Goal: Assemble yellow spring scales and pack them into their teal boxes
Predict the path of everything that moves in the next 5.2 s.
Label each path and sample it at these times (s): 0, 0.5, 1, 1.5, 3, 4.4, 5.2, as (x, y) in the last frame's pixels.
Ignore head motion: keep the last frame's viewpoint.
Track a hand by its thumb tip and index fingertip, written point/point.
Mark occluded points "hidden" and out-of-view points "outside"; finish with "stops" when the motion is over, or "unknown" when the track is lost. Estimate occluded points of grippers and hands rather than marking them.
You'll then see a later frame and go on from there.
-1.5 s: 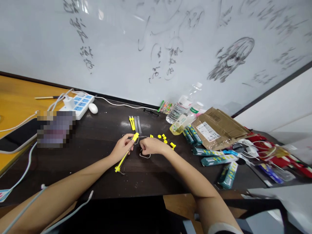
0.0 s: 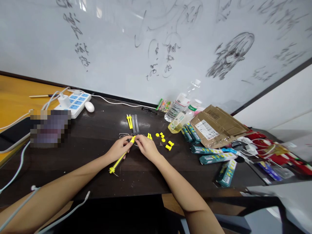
metal wire loop: (136, 144) hidden hidden hidden (136, 136) stops
left hand: (133, 143)/(134, 139) (134, 144)/(135, 142) (134, 145)/(135, 144) (136, 144)/(134, 145) (132, 139)/(131, 147) (133, 137)/(133, 141) (133, 138)/(134, 142)

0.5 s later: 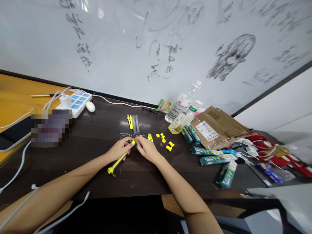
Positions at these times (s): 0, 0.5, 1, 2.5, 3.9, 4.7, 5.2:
left hand: (135, 144)/(136, 142) (135, 145)/(135, 144) (136, 145)/(134, 145) (132, 139)/(131, 147) (134, 137)/(133, 141) (134, 138)/(134, 142) (134, 138)/(136, 139)
right hand: (138, 143)/(133, 141) (137, 144)/(133, 143) (137, 147)/(133, 143) (134, 142)/(138, 142) stops

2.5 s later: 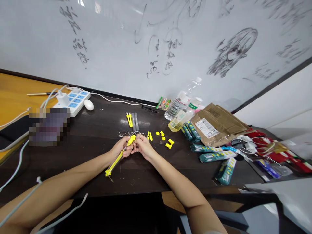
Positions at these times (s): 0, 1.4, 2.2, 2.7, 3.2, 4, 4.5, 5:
metal wire loop: (136, 135) (136, 135) (137, 135) (137, 130) (137, 130) (139, 131) (140, 134) (142, 133)
left hand: (132, 137)/(131, 146) (133, 135)/(133, 140) (133, 136)/(133, 140) (133, 137)/(135, 137) (137, 142)/(136, 135) (136, 137)/(135, 141) (135, 142)/(134, 142) (136, 140)/(133, 142)
right hand: (133, 141)/(137, 140) (135, 139)/(138, 141) (135, 142)/(139, 141) (137, 136)/(139, 140) (138, 135)/(137, 137) (140, 135)/(140, 127) (139, 144)/(138, 129) (139, 141)/(137, 133)

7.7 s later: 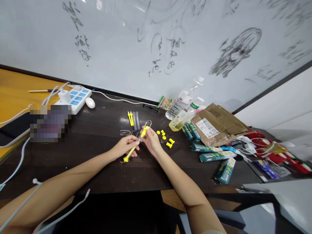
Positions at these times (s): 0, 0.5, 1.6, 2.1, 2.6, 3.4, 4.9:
yellow spring scale: (136, 144) (149, 138) (149, 135) (151, 133) (154, 132) (154, 136) (149, 139)
metal wire loop: (148, 124) (161, 119) (163, 120) (167, 120) (170, 119) (166, 121) (158, 123)
left hand: (141, 142)/(139, 143) (143, 159)/(145, 152) (142, 153)/(141, 145) (138, 148)/(138, 142) (136, 151)/(141, 140) (142, 157)/(137, 159) (139, 162)/(132, 163)
right hand: (147, 129)/(143, 128) (160, 122)/(154, 121) (160, 124)/(157, 121) (161, 124)/(160, 121) (168, 120)/(167, 120) (165, 120)/(160, 121) (157, 123)/(154, 123)

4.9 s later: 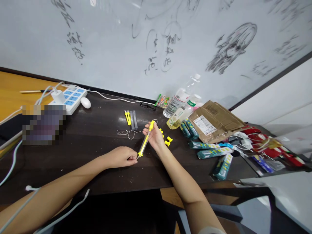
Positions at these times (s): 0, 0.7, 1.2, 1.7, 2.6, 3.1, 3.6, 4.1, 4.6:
yellow spring scale: (147, 138) (150, 137) (151, 136) (146, 138) (132, 136) (137, 137) (134, 134) (121, 126) (110, 120)
metal wire loop: (155, 122) (161, 120) (162, 118) (153, 122) hidden hidden hidden hidden hidden
teal and white scale box: (223, 167) (223, 167) (223, 167) (223, 167) (223, 167) (223, 166) (230, 161) (142, 113) (134, 130)
left hand: (137, 161)/(130, 163) (137, 167)/(130, 168) (138, 168)/(132, 169) (142, 156)/(136, 157) (135, 138)/(134, 129) (137, 142)/(136, 134) (134, 137)/(134, 132) (123, 127)/(121, 124) (110, 117)/(109, 117)
right hand: (155, 121)/(151, 122) (157, 120)/(154, 121) (159, 119)/(156, 120) (153, 123)/(152, 121) (141, 132)/(139, 124) (217, 158)/(230, 160) (225, 161)/(226, 160) (148, 132)/(150, 120) (142, 139)/(141, 129)

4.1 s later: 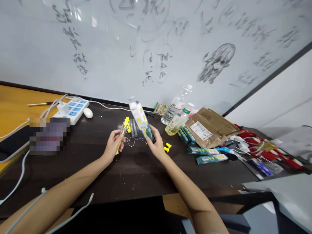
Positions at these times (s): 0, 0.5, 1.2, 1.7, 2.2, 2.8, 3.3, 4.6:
yellow spring scale: (122, 135) (113, 129) (131, 140) (133, 140) (135, 138) (138, 141) (135, 142) (142, 145)
teal and white scale box: (142, 122) (136, 137) (153, 149) (154, 150) (155, 153) (157, 153) (166, 150) (161, 152)
left hand: (125, 135)/(122, 133) (113, 126)/(112, 126) (134, 144)/(132, 136) (135, 147)/(134, 135) (137, 153)/(134, 137) (133, 145)/(135, 136) (128, 145)/(132, 140) (129, 138)/(128, 136)
right hand: (148, 139)/(150, 128) (143, 146)/(141, 137) (138, 151)/(130, 142) (137, 150)/(133, 140) (133, 158)/(134, 141) (136, 153)/(139, 143) (145, 148)/(146, 138) (141, 149)/(142, 136)

